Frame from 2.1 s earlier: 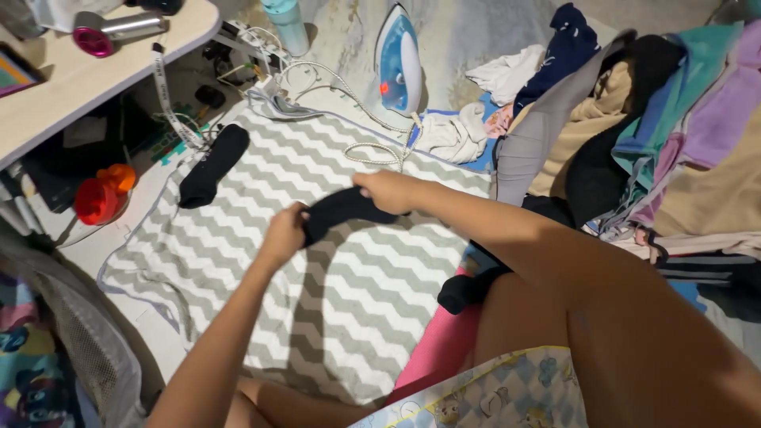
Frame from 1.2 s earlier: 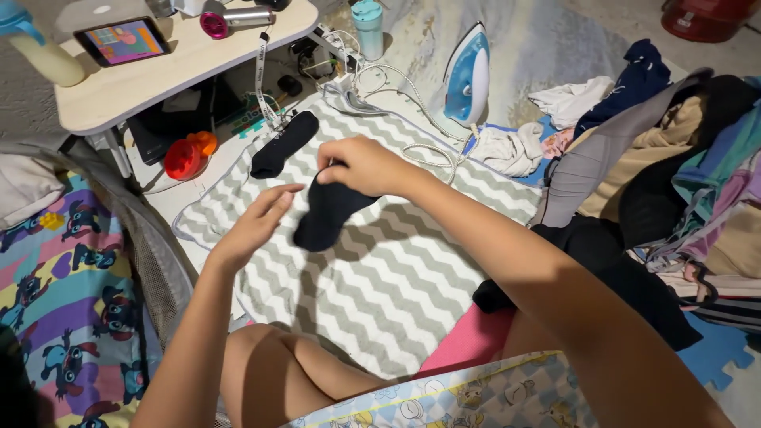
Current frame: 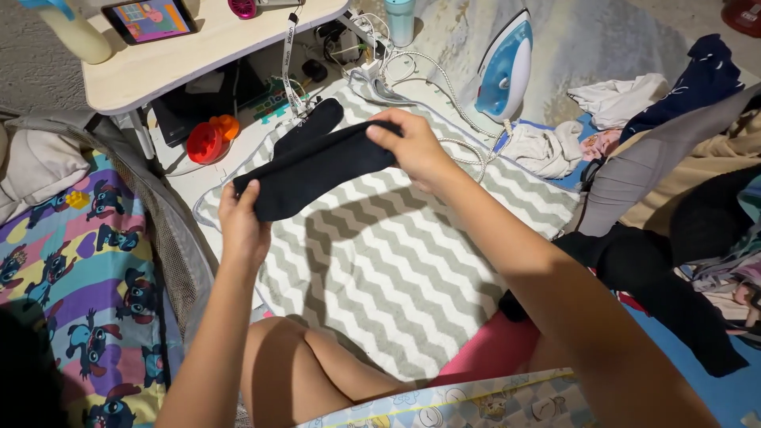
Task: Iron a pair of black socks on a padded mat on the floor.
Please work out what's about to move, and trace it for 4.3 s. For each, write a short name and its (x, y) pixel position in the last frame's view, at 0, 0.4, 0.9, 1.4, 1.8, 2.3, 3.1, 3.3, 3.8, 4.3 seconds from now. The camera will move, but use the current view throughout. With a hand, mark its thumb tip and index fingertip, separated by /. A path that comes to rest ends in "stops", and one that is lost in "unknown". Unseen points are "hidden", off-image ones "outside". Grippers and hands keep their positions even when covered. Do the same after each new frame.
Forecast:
black ankle sock: (316, 170) (349, 164) (372, 174) (376, 172) (386, 172) (371, 173) stops
blue and white iron: (504, 71) (504, 71) (504, 71) (504, 71) (504, 71) (511, 71) (410, 96) (392, 153) (365, 191) (350, 191)
left hand: (254, 182)/(253, 176) (284, 168)/(278, 165) (339, 180)/(329, 176) (378, 198)/(374, 179) (392, 189)/(385, 179) (496, 122)/(497, 112) (361, 131)/(364, 122) (314, 198)/(317, 195) (327, 217)/(327, 210) (304, 232)/(300, 225)
right hand: (367, 132)/(366, 127) (423, 130)/(417, 130) (409, 139)/(415, 123) (375, 188)/(382, 162) (441, 142)/(444, 123) (497, 102)/(525, 87) (396, 87)/(417, 73) (370, 142)/(384, 128) (340, 176)/(355, 170) (326, 175)/(340, 174)

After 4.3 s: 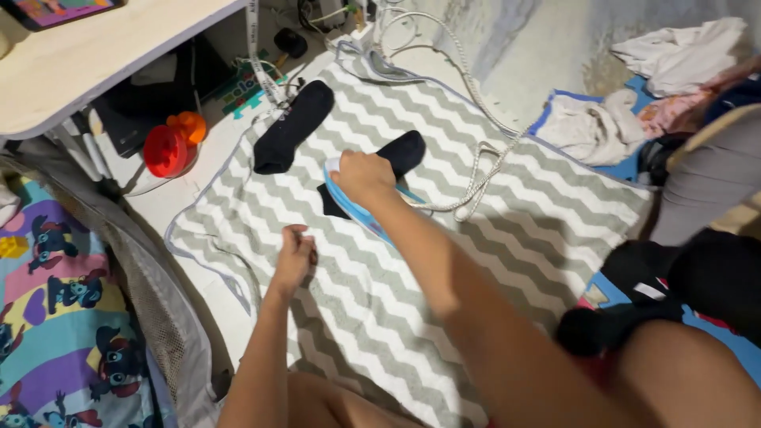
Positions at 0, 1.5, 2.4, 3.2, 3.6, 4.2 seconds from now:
black ankle sock: (388, 163) (354, 187) (372, 182) (371, 192) (388, 163) (365, 186)
blue and white iron: (369, 196) (396, 189) (428, 186) (401, 172) (410, 211) (403, 173)
left hand: (310, 238)/(305, 230) (332, 201)/(317, 203) (337, 207)/(321, 207) (332, 204)/(325, 212) stops
right hand: (332, 174)/(349, 169) (356, 168)/(375, 158) (401, 165)/(412, 149) (375, 156)/(377, 149) (378, 196)/(383, 184) (381, 149)/(382, 141)

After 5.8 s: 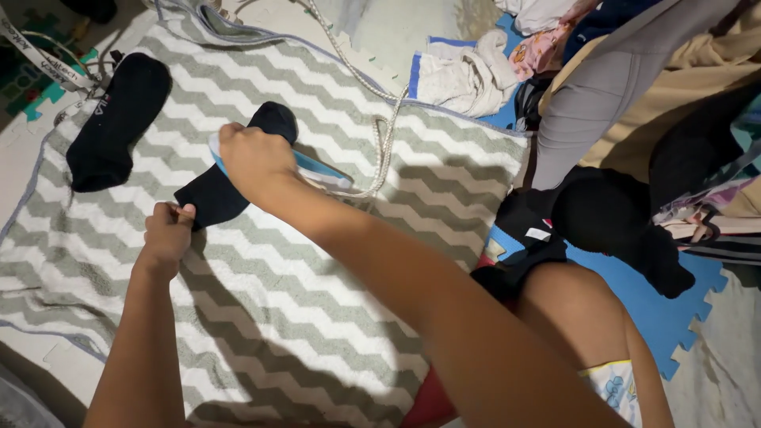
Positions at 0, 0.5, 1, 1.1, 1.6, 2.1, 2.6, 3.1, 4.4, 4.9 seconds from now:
black ankle sock: (224, 185) (235, 168) (237, 161) (235, 159) (249, 134) (246, 139) (230, 160) (223, 146) (254, 160) (245, 162)
blue and white iron: (276, 164) (295, 127) (315, 166) (312, 174) (235, 196) (239, 204) (282, 129) (332, 159) (247, 200) (247, 211)
left hand: (191, 205)/(181, 215) (191, 206)/(183, 215) (189, 202)/(182, 212) (188, 201)/(180, 210) (183, 203)/(181, 205) (185, 203)/(182, 207) (182, 203)/(182, 206) (203, 216)/(174, 187) (186, 213)/(182, 217) (179, 212)/(188, 220)
right hand: (240, 152)/(239, 128) (261, 115)/(258, 90) (282, 140)/(292, 118) (280, 151)/(297, 119) (178, 177)/(193, 158) (189, 190)/(207, 163) (238, 108)/(252, 80) (306, 132)/(335, 112) (200, 211)/(209, 180) (203, 212)/(212, 190)

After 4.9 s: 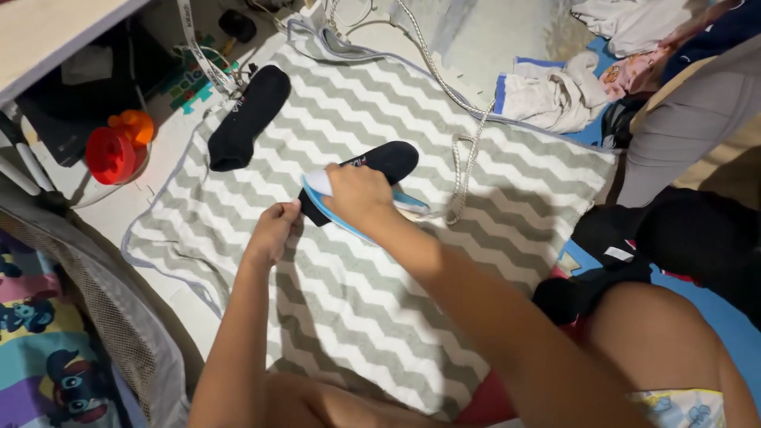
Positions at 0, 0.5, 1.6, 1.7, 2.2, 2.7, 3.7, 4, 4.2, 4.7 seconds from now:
black ankle sock: (367, 164) (338, 189) (360, 180) (359, 179) (368, 170) (366, 179) (368, 172) (346, 193) (346, 190) (342, 195)
blue and white iron: (360, 204) (392, 178) (424, 170) (425, 174) (385, 209) (374, 220) (342, 188) (384, 177) (386, 181) (380, 193)
left hand: (297, 202)/(301, 211) (302, 208)/(297, 216) (306, 209)/(296, 211) (305, 209)/(296, 211) (307, 212)/(297, 214) stops
right hand: (328, 199)/(336, 184) (359, 170)/(364, 146) (400, 147)/(418, 126) (404, 155)/(416, 134) (349, 192)/(364, 172) (342, 215)/(353, 194) (313, 175)/(318, 160) (354, 165)/(366, 140) (358, 164)/(372, 143) (348, 175)/(364, 156)

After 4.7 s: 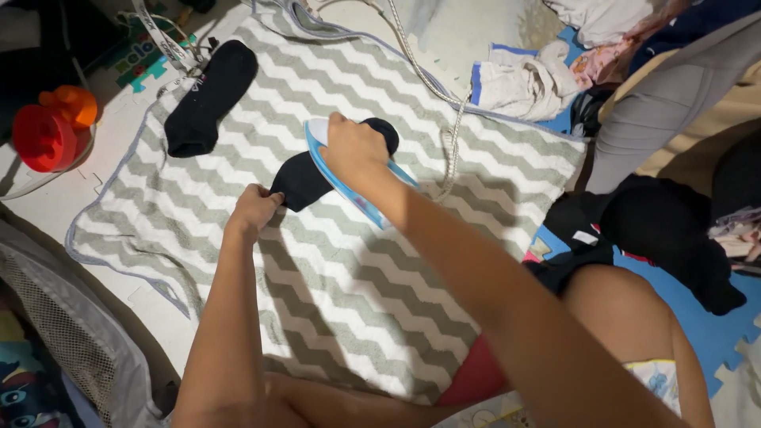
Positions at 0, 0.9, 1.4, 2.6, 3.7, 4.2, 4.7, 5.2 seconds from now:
black ankle sock: (316, 171) (328, 161) (323, 160) (390, 74) (386, 77) (372, 50) (281, 101) (212, 54)
blue and white iron: (357, 169) (392, 161) (382, 156) outside outside outside stops
left hand: (281, 193)/(271, 196) (280, 190)/(269, 194) (279, 189)/(269, 192) (347, 52)/(333, 48) (350, 65)/(350, 48) (315, 28)/(319, 10) (223, 133)/(207, 119) (194, 122)/(189, 105)
right hand: (322, 149)/(340, 129) (362, 138)/(381, 120) (351, 132)/(372, 113) outside (462, 25)/(502, 17) (367, 93)/(375, 67) (334, 79)/(340, 58) (267, 74)/(241, 52)

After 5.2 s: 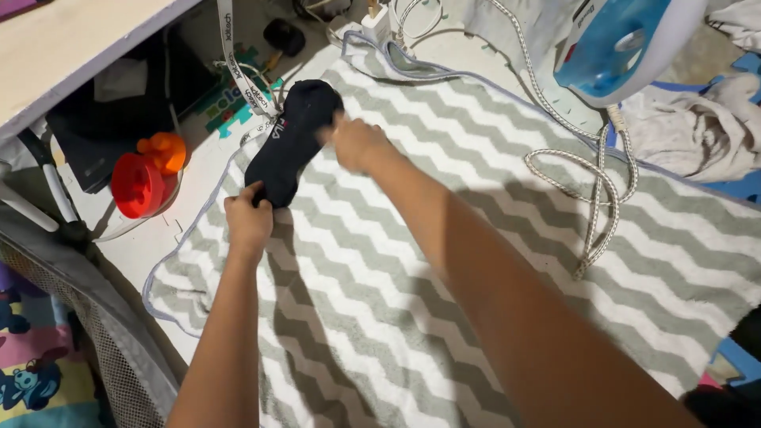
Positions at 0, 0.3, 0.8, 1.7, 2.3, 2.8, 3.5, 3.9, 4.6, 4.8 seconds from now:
black ankle sock: (291, 143) (285, 149) (330, 227) stops
blue and white iron: (624, 45) (624, 45) (624, 45) (624, 45) (624, 45) (624, 45) (624, 45) (624, 45) (624, 45) (611, 25)
black ankle sock: outside outside outside outside hidden outside (426, 285) (414, 279) (414, 318) (414, 318)
left hand: (264, 201)/(259, 182) (278, 215)/(262, 190) (689, 348)/(713, 324) outside outside outside (308, 332)/(333, 299) (381, 325)/(396, 288) (526, 210)/(519, 190) (544, 162)/(540, 154)
right hand: (342, 150)/(316, 128) (369, 183)/(356, 184) (734, 370)/(717, 335) outside outside (602, 389)/(587, 314) (458, 187)/(449, 164) (400, 301)/(381, 271) (587, 111)/(675, 61) (553, 88)/(649, 44)

